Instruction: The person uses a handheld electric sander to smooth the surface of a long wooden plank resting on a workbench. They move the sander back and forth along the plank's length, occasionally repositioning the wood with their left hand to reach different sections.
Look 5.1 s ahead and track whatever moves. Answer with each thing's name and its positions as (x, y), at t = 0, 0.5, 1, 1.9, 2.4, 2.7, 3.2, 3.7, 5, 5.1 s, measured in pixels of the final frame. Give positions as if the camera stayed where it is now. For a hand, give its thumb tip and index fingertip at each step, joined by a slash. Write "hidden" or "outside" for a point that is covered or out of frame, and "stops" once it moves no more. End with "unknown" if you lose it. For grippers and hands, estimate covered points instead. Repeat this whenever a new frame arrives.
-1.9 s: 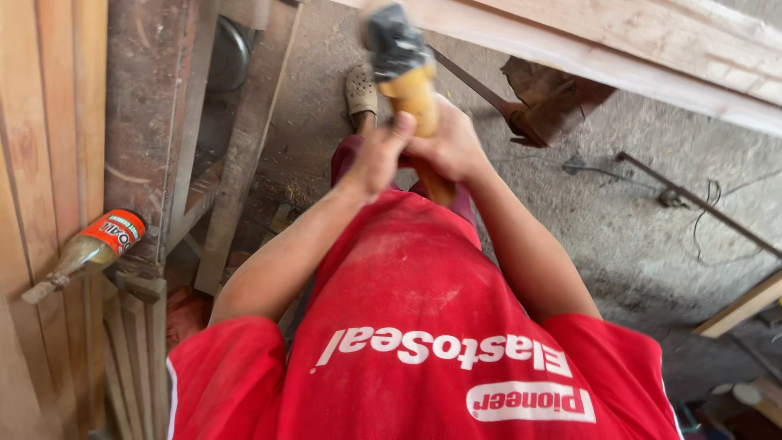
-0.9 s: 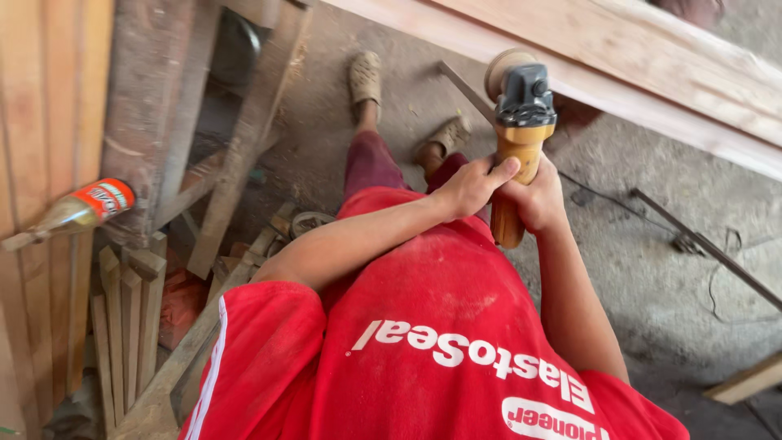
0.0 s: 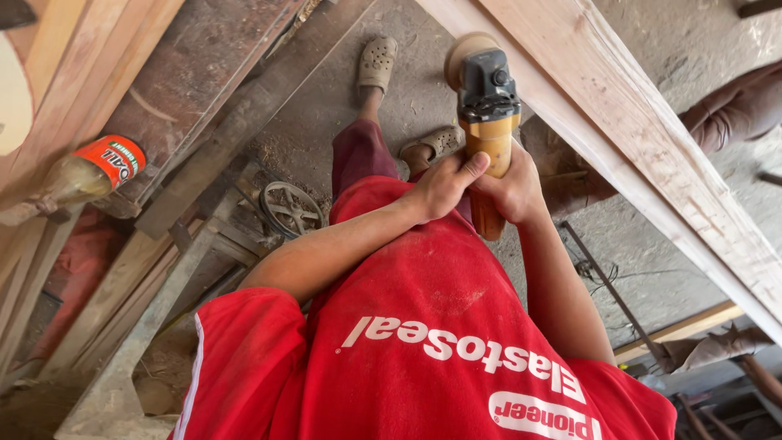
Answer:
yellow and black electric sander: (489, 127) (465, 107) (429, 66) (398, 36) (382, 27) (466, 96) (413, 56) (508, 147) (554, 213) (561, 221)
left hand: (482, 152)/(493, 152) (461, 135)/(480, 134) (426, 98)/(455, 103) (389, 74)/(420, 82) (374, 66)/(403, 76) (461, 120)/(477, 130) (408, 85)/(428, 93) (508, 171)/(506, 172) (545, 229)/(533, 232) (552, 238)/(539, 242)
right hand: (466, 171)/(476, 145) (445, 159)/(454, 127) (421, 130)/(428, 101) (390, 104)/(405, 79) (379, 98)/(395, 70) (446, 146)/(453, 120) (405, 116)/(426, 95) (490, 192)/(502, 169) (539, 242)/(542, 227) (544, 248)/(547, 230)

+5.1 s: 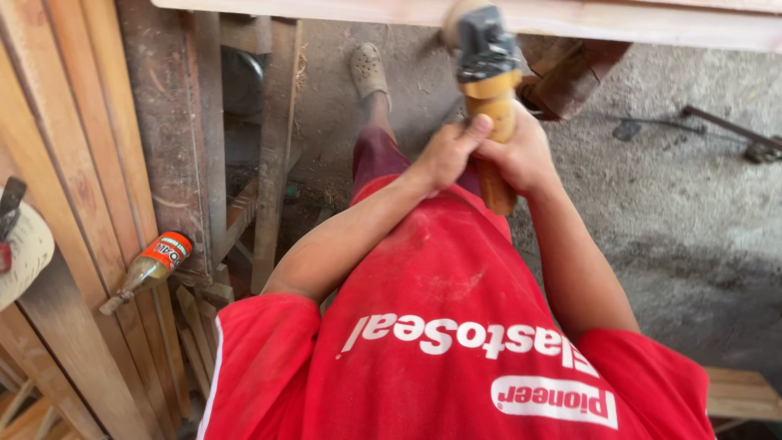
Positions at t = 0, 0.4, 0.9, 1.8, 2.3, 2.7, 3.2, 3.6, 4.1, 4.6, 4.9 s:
yellow and black electric sander: (490, 90) (388, 78) (302, 66) (513, 86) (571, 113) (360, 38) (215, 8) (167, 10) outside outside (350, 10)
left hand: (485, 118)/(504, 129) (384, 110)/(419, 113) (304, 104)/(354, 109) outside outside (294, 78)/(266, 48) (214, 45)/(282, 39) (157, 48)/(241, 43) (292, 22)/(356, 42) (426, 23)/(453, 70) (337, 40)/(387, 75)
right hand: (471, 138)/(480, 113) (384, 132)/(396, 104) (317, 125)/(344, 98) (485, 134)/(497, 101) (536, 156)/(542, 135) (359, 109)/(367, 75) (232, 73)/(244, 45) (202, 77)/(210, 51) (311, 66)/(318, 42) (428, 69)/(432, 51) (358, 72)/(365, 60)

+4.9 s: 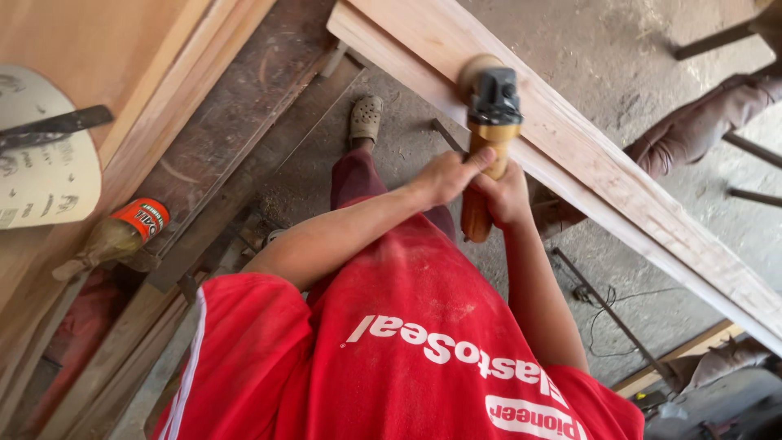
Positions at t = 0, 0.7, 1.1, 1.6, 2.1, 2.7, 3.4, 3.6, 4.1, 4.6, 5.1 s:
yellow and black electric sander: (492, 136) (413, 71) (420, 55) (539, 157) (478, 100) (464, 64) (551, 185) (571, 213) (567, 192) (604, 214) (617, 244)
left hand: (488, 154)/(478, 183) (407, 92)/(431, 127) (415, 75)/(431, 125) (538, 172)/(519, 195) (474, 118)/(457, 150) (458, 76)/(462, 114) (548, 198)/(501, 213) (534, 164)/(516, 148) (508, 46)/outside (522, 42)/outside (500, 21)/outside
right hand: (474, 175)/(475, 167) (396, 120)/(401, 106) (405, 107)/(409, 91) (516, 193)/(518, 181) (458, 138)/(462, 128) (443, 105)/(451, 94) (528, 208)/(529, 198) (544, 228)/(543, 223) (544, 204)/(540, 200) (582, 222)/(577, 218) (605, 246)/(598, 242)

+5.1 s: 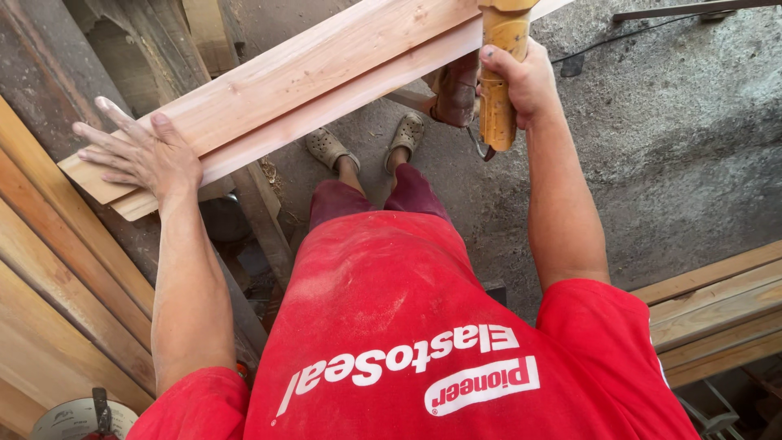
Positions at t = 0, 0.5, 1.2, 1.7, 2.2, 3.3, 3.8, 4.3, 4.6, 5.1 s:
yellow and black electric sander: (505, 24) (586, 32) (589, 49) (438, 79) (529, 60) (522, 47) (477, 28) outside outside (452, 55)
left hand: (157, 111)/(101, 105) (216, 130)/(118, 100) (212, 133)/(115, 101) (216, 131)/(119, 103) (220, 132)/(128, 102) (224, 132)/(134, 104) (219, 128)/(126, 98) (214, 135)/(122, 109) (212, 137)/(119, 108) (212, 126)/(123, 97)
right hand: (486, 53)/(490, 48) (576, 29)/(571, 30) (565, 71)/(566, 65) (429, 123)/(438, 107) (508, 99)/(512, 90) (500, 89)/(504, 81) (464, 75)/(470, 67) (541, 23)/(544, 23) outside (452, 103)/(454, 91)

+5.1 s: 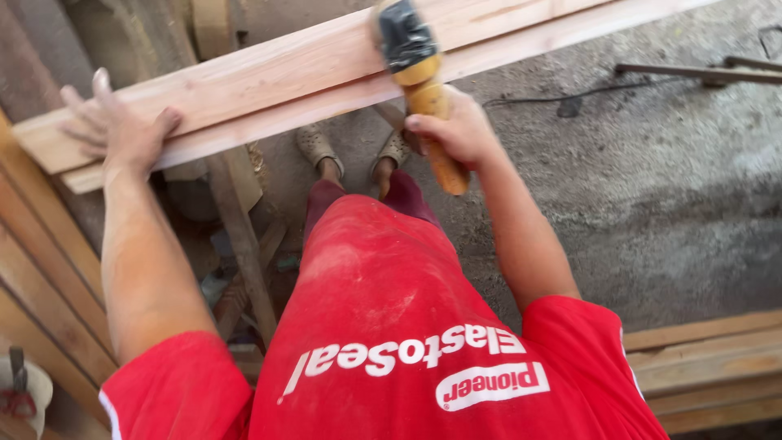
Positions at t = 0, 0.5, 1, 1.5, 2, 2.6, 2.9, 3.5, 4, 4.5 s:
yellow and black electric sander: (419, 76) (438, 104) (275, 141) (352, 107) (355, 111) (329, 130) (334, 123) (134, 197) (240, 137) (219, 129)
left hand: (182, 117)/(93, 79) (192, 126)/(113, 94) (120, 138)/(25, 121) (129, 130)/(58, 123) (135, 140)/(63, 116) (179, 146)/(109, 126) (274, 193)/(274, 170) (125, 223)/(191, 200) (227, 163)/(289, 153) (216, 152)/(270, 155)
right hand: (415, 124)/(420, 111) (421, 150)/(428, 138) (278, 190)/(288, 165) (336, 145)/(347, 136) (338, 151)/(352, 138) (322, 169)/(332, 158) (326, 176)/(334, 152) (156, 239)/(161, 214) (261, 181)/(264, 159) (234, 173)/(243, 157)

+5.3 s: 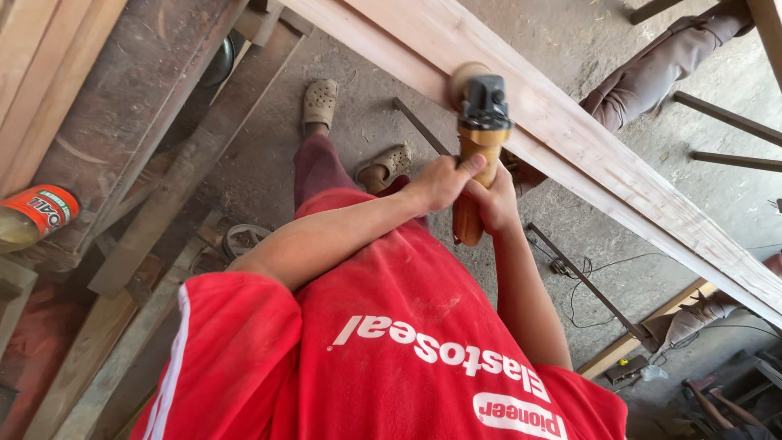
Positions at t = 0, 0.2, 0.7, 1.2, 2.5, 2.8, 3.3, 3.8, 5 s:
yellow and black electric sander: (483, 141) (509, 148) (377, 72) (482, 146) (360, 50) (309, 16) (466, 139) (551, 199) (574, 187)
left hand: (480, 158)/(471, 179) (513, 165)/(477, 184) (376, 98)/(398, 118) (480, 163)/(475, 183) (359, 77)/(379, 113) (304, 42)/(342, 74) (462, 156)/(455, 175) (492, 168)/(473, 155) outside
right hand: (464, 181)/(467, 163) (488, 182)/(487, 165) (373, 129)/(378, 109) (462, 189)/(468, 168) (355, 109)/(361, 94) (308, 78)/(319, 61) (447, 178)/(455, 162) (526, 217)/(526, 209) (553, 193)/(544, 189)

